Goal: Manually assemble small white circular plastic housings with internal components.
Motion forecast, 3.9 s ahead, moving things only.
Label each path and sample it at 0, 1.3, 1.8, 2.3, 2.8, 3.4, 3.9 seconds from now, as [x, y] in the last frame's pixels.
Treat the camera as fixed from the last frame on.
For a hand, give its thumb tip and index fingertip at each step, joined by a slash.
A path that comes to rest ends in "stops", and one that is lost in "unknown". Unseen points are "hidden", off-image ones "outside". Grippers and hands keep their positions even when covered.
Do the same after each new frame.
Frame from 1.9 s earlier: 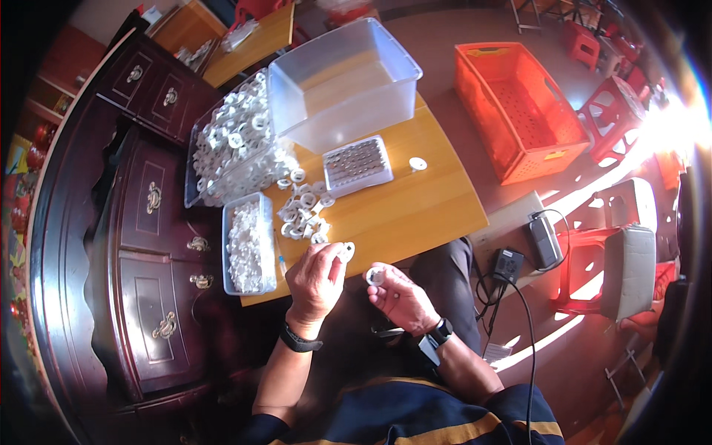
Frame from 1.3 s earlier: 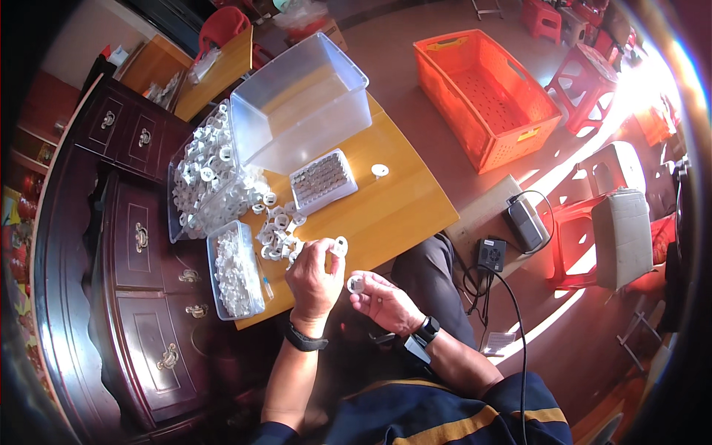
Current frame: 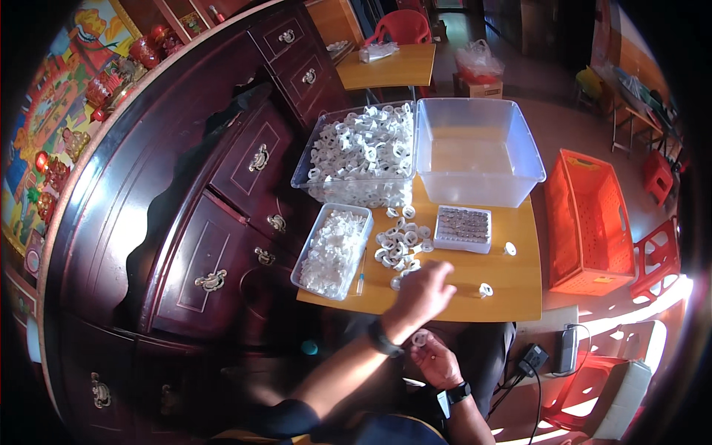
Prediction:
white round plastic housing: hidden [426, 313] [424, 326] [421, 339] [419, 352] [415, 345] [414, 338]
left hand: [451, 285]/[448, 269] [402, 267]/[402, 266] [408, 324]/[409, 319] [421, 348]/[427, 339] [418, 354]/[425, 346] [416, 349]/[420, 341] [412, 345]/[415, 333]
right hand: [431, 337]/[420, 333] [425, 336]/[416, 331] [421, 325]/[414, 325] [420, 335]/[416, 326] [428, 326]/[417, 323] stops

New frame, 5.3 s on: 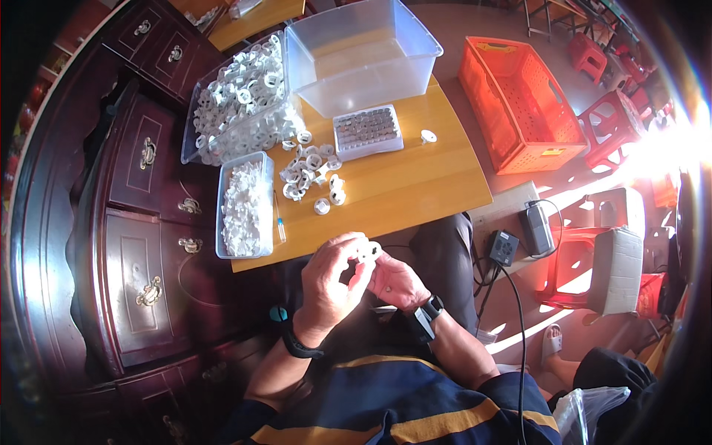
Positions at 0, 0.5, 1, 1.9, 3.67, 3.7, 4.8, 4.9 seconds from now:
white round plastic housing: [368, 251] [367, 252] [349, 228] [330, 212] stops
left hand: [366, 259]/[364, 244] [366, 259]/[361, 242] [355, 234]/[347, 223] [387, 294]/[395, 283] [356, 242]/[354, 239] [352, 231]/[351, 228] [347, 131]/[346, 132] [345, 133]/[345, 133]
right hand: [379, 250]/[363, 247] [379, 251]/[362, 247] [373, 260]/[361, 255] [397, 243]/[369, 246] [379, 257]/[364, 250] [380, 258]/[367, 250] [387, 252]/[371, 250] [387, 253]/[372, 251]

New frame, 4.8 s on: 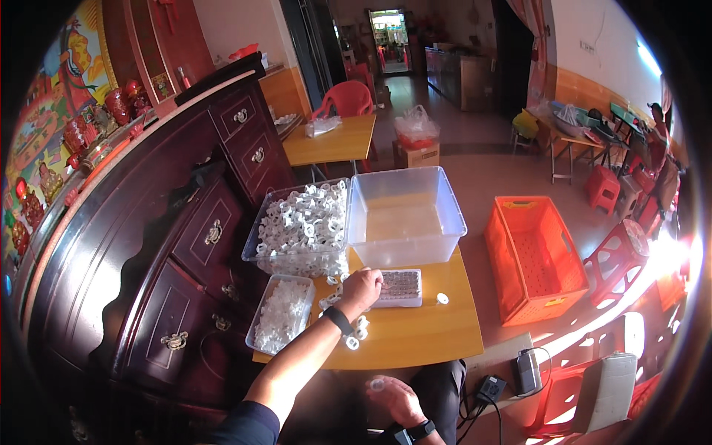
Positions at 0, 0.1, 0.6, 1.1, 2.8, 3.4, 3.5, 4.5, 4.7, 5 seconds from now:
small white plastic insert: hidden hidden hidden hidden hidden hidden hidden [314, 334] [349, 374] [373, 386]
left hand: [380, 280]/[379, 281] [378, 282]/[378, 282] [365, 356]/[366, 353] [373, 388]/[375, 384] [371, 394]/[363, 391] [338, 371]/[336, 365] [315, 346]/[315, 344] [309, 331]/[313, 336] [348, 370]/[347, 375] [369, 385]/[367, 386]
right hand: [389, 382]/[376, 378] [389, 383]/[376, 380] [392, 378]/[380, 374] [390, 384]/[378, 381] [380, 391]/[371, 390] [379, 393]/[374, 391] [379, 393]/[375, 391] [384, 389]/[374, 384] [380, 388]/[370, 384] [375, 389]/[371, 389]

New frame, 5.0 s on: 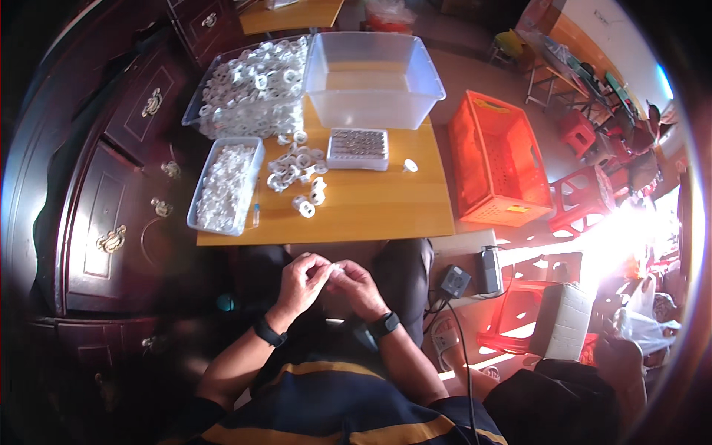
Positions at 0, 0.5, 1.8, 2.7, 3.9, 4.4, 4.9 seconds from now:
left hand: [329, 266]/[326, 267] [322, 269]/[320, 269] [330, 276]/[324, 269] [325, 276]/[329, 260] [328, 270]/[330, 249] [327, 267]/[332, 259] [334, 274]/[336, 245]
right hand: [335, 271]/[330, 272] [340, 274]/[329, 271] [338, 280]/[328, 274] [339, 274]/[336, 259] [345, 269]/[343, 253] [343, 269]/[337, 257] [344, 269]/[348, 248]

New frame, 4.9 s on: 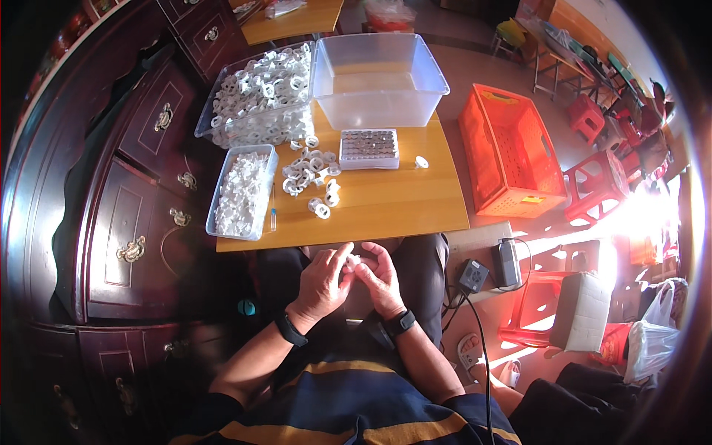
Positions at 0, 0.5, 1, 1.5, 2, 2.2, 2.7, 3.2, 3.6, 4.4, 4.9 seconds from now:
white round plastic housing: [354, 261] [356, 261] [354, 262] [352, 260] [351, 261] [354, 258] [360, 262] [369, 255] [369, 253] [361, 252] [359, 254]
small white plastic insert: hidden hidden hidden hidden [351, 261] [355, 258] hidden hidden hidden [346, 213] [346, 213]
left hand: [350, 272]/[351, 242] [351, 267]/[354, 239] [347, 265]/[351, 257] [345, 266]/[349, 250] [343, 267]/[346, 243] [350, 266]/[352, 244] [354, 265]/[357, 257] [358, 262]/[354, 261] [346, 219]/[343, 220] [280, 229]/[271, 218] [257, 233]/[256, 229]
right hand: [360, 266]/[364, 245] [364, 264]/[365, 245] [361, 265]/[356, 254] [361, 264]/[358, 252] [362, 263]/[358, 250] [366, 259]/[356, 251] [366, 262]/[360, 252] [374, 259]/[368, 247] stops

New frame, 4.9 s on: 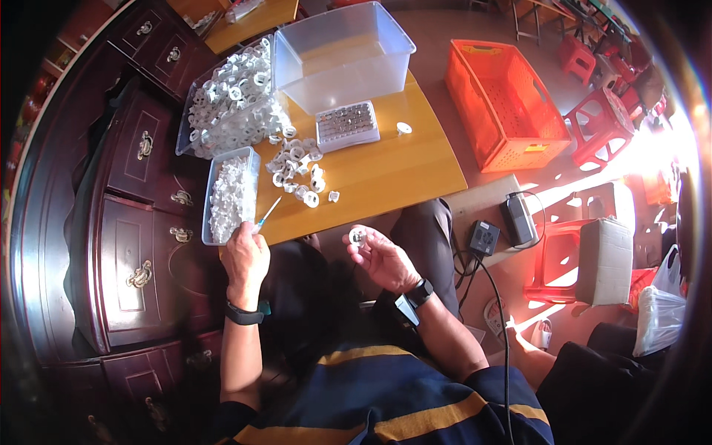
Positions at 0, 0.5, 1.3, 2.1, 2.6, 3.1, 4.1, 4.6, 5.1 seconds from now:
small blue-handled screwdriver: [261, 222] [288, 243] [343, 242] [359, 243] [349, 244] [360, 243] [361, 240] [361, 238] [304, 226]
left hand: [254, 233]/[252, 229] [280, 248]/[281, 238] [338, 251]/[336, 249] [356, 252]/[359, 251] [340, 255]/[342, 246] [351, 259]/[355, 249] [348, 253]/[352, 243] [346, 254]/[351, 242] [294, 238]/[298, 221]

